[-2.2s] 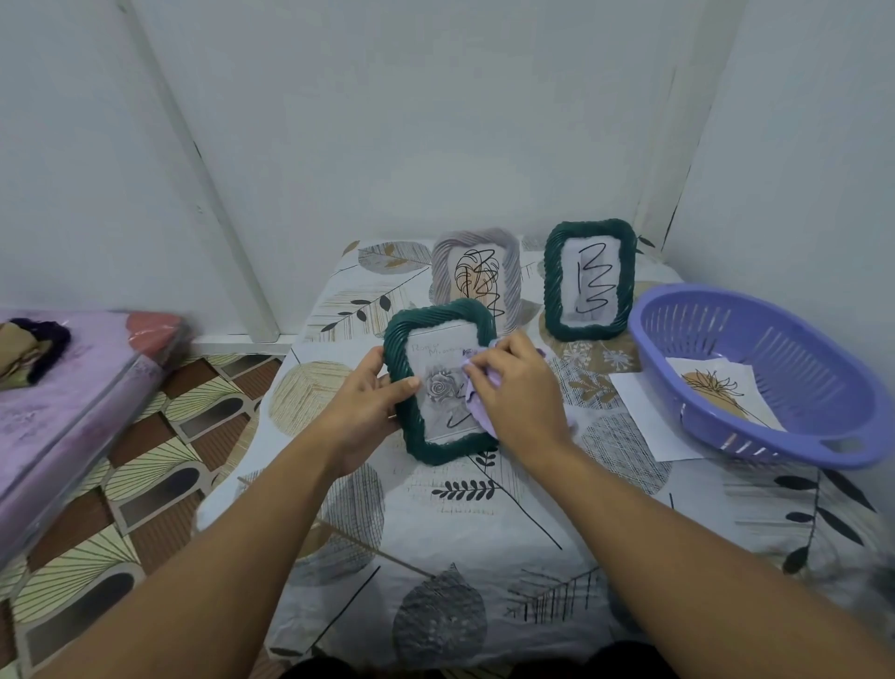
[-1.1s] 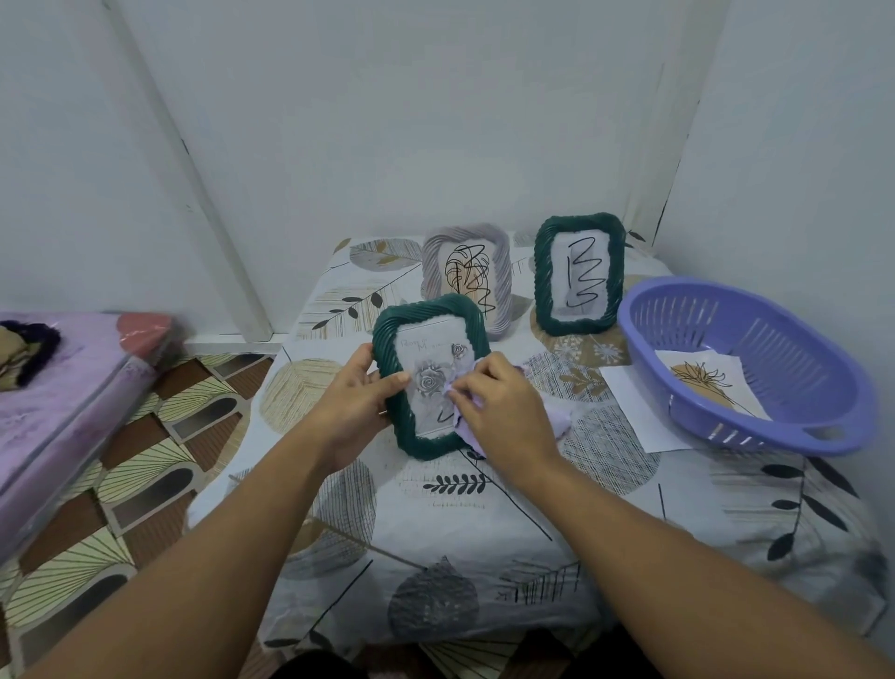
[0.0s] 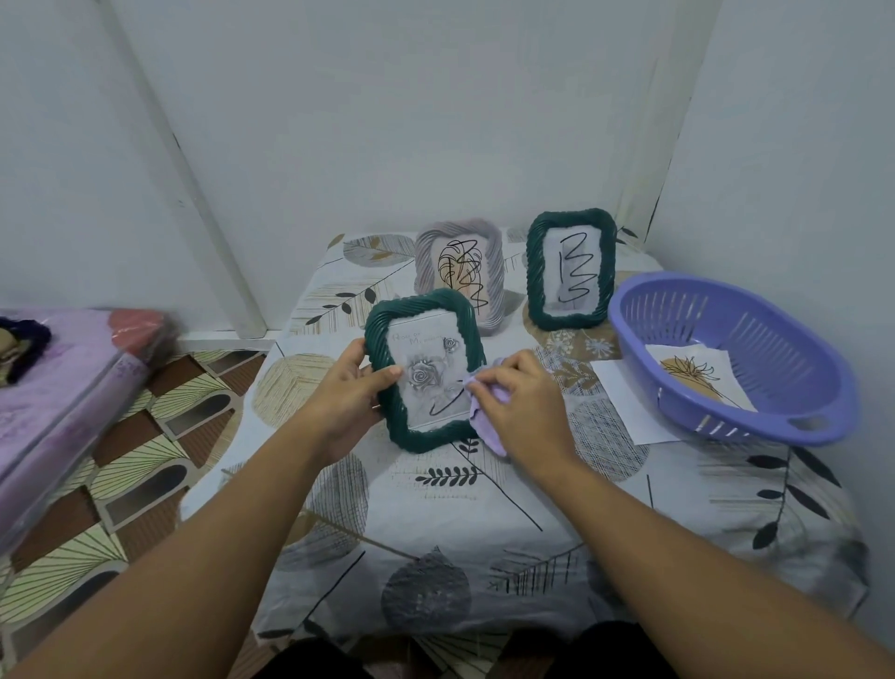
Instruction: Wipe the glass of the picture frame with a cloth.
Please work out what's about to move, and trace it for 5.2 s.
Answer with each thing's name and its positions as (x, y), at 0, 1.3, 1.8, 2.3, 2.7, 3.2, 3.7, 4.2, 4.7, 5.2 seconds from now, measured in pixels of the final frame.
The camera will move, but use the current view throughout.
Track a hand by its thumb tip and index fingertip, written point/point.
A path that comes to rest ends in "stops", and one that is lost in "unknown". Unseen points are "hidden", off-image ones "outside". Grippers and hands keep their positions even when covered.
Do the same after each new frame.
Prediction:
lilac cloth: (492, 423) (505, 418) (517, 424) (518, 426) (517, 429) (514, 429) (512, 432) (508, 430) (504, 429) (494, 418)
right hand: (472, 384)/(474, 379) (465, 390)/(469, 393) (449, 406)/(456, 412) (455, 397)/(462, 399) (441, 413)/(448, 415) (450, 401)/(456, 404) (437, 413)/(443, 416) (439, 406)/(445, 408) (432, 408)/(438, 410) (444, 381)/(450, 384)

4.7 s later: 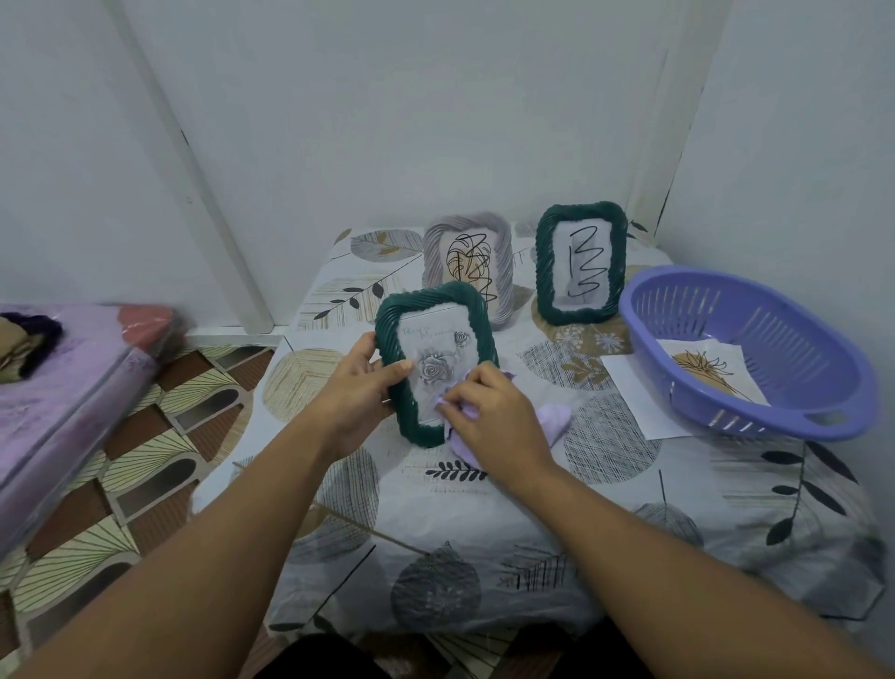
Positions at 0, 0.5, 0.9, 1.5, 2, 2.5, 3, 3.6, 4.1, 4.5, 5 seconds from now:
green picture frame with rose drawing: (436, 364) (436, 363) (435, 363) (435, 364) (406, 352) (379, 349) (356, 333) (339, 283) stops
lilac cloth: (515, 423) (505, 412) (475, 380) (473, 380) (514, 390) (517, 353) stops
left hand: (413, 365)/(413, 340) (412, 367)/(413, 339) (412, 366)/(412, 339) (412, 366)/(412, 338) (376, 356)/(376, 329) (344, 346)/(349, 319) (323, 337)/(335, 313) (289, 238)/(318, 256) (298, 263)/(326, 284) (302, 264)/(296, 270) (427, 265)/(422, 256)
right hand: (441, 402)/(448, 404) (453, 375)/(460, 378) (454, 341)/(461, 343) (458, 346)/(465, 346) (508, 349)/(506, 362) (436, 295)/(419, 327) (423, 276)/(381, 312) (397, 251)/(358, 277) (405, 263)/(371, 289) (420, 276)/(409, 304) (502, 281)/(509, 273)

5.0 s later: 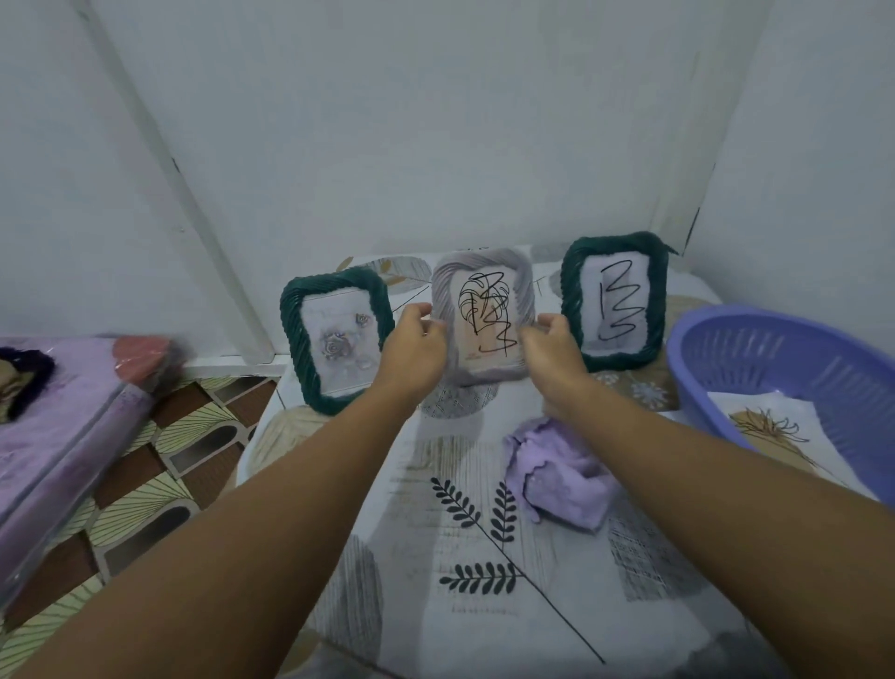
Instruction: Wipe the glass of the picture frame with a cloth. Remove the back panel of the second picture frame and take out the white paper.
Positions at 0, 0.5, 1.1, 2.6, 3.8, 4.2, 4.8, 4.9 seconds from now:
gray picture frame: (484, 315) (483, 317) (451, 344) (348, 445) (434, 502) stops
brown cardboard back panel: hidden hidden hidden (337, 445) (426, 511) stops
left hand: (437, 315)/(430, 301) (446, 337)/(442, 324) (403, 356)/(403, 351) (319, 413)/(323, 425) (362, 459)/(360, 448) (369, 448)/(373, 452) (382, 435)/(367, 463) (381, 435)/(366, 461)
right hand: (524, 328)/(531, 317) (529, 330)/(516, 336) (504, 320)/(476, 337) (357, 453)/(356, 422) (441, 477)/(475, 440) (462, 438)/(473, 439) (452, 428)/(477, 439) (452, 427)/(477, 437)

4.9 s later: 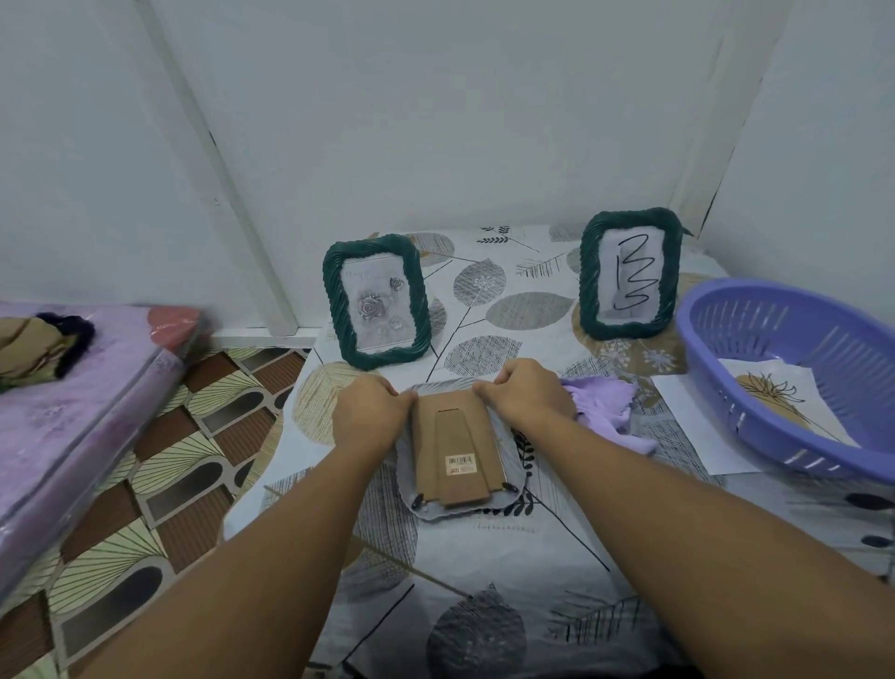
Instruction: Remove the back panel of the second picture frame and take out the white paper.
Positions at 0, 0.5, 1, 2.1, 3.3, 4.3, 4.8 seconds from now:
left hand: (413, 385)/(399, 408) (397, 395)/(396, 406) (397, 396)/(397, 406) (403, 440)/(393, 448) (423, 503)/(434, 501) (402, 465)/(395, 473) (400, 467)/(394, 473)
right hand: (477, 381)/(499, 391) (475, 380)/(500, 390) (481, 383)/(499, 389) (497, 413)/(504, 402) (507, 490)/(504, 485) (511, 495)/(502, 487) (518, 492)/(503, 496)

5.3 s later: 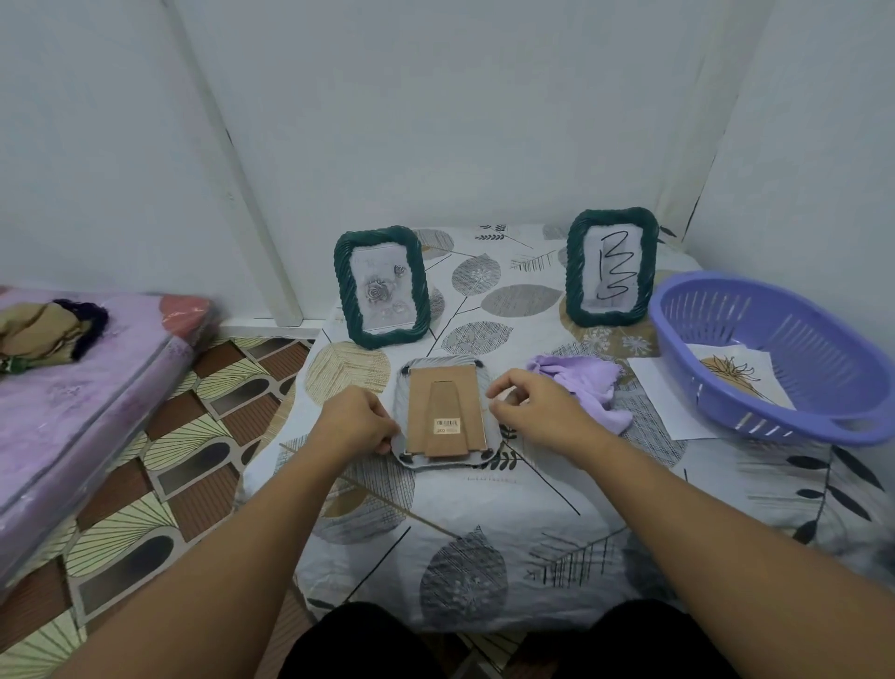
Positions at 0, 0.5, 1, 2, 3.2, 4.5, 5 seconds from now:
gray picture frame: (446, 413) (437, 414) (431, 419) (437, 423) (424, 413) stops
brown cardboard back panel: (445, 410) (434, 411) (433, 403) (435, 389) (519, 385) (520, 407) (520, 407)
left hand: (392, 427)/(387, 429) (390, 415)/(386, 418) (392, 421)/(386, 425) (405, 374)/(407, 390) (366, 410)/(362, 416) (416, 410)/(378, 421) (421, 419)/(384, 395)
right hand: (496, 404)/(490, 399) (425, 399)/(457, 382) (412, 407)/(449, 376) (408, 384)/(450, 369) (513, 379)/(524, 357) (440, 415)/(450, 392) (440, 425)/(452, 414)

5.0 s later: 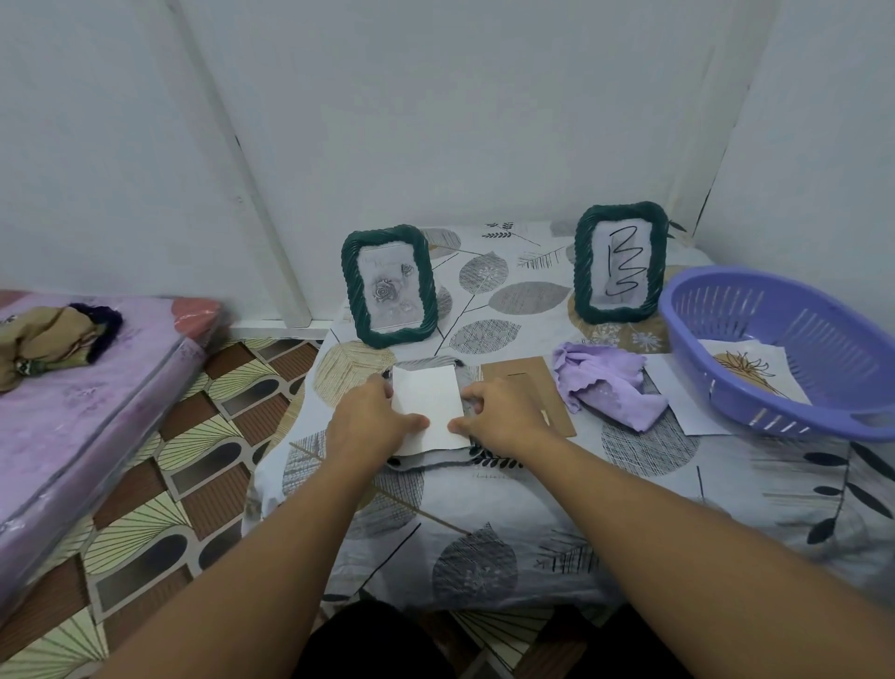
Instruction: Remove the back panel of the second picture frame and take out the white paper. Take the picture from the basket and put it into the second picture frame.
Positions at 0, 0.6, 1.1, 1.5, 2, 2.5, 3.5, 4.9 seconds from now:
white paper sheet: (428, 409) (424, 397) (454, 364) (537, 358) (653, 372) (703, 375) (721, 398) (721, 398)
purple plastic basket: (783, 353) (783, 353) (783, 353) (783, 353) (787, 347) (801, 340) (785, 346) (768, 351)
left hand: (430, 417)/(393, 394) (397, 377)/(401, 385) (421, 352)/(428, 364) (506, 352)/(502, 364) (606, 361)/(601, 373) (656, 360)/(650, 369) (664, 341)/(655, 359) (694, 338)/(676, 352)
right hand: (449, 423)/(461, 412) (450, 394)/(469, 378) (483, 355)/(481, 374) (572, 336)/(573, 348) (735, 389)/(735, 359) (773, 378)/(769, 381) (722, 385)/(736, 391) (806, 370)/(795, 372)

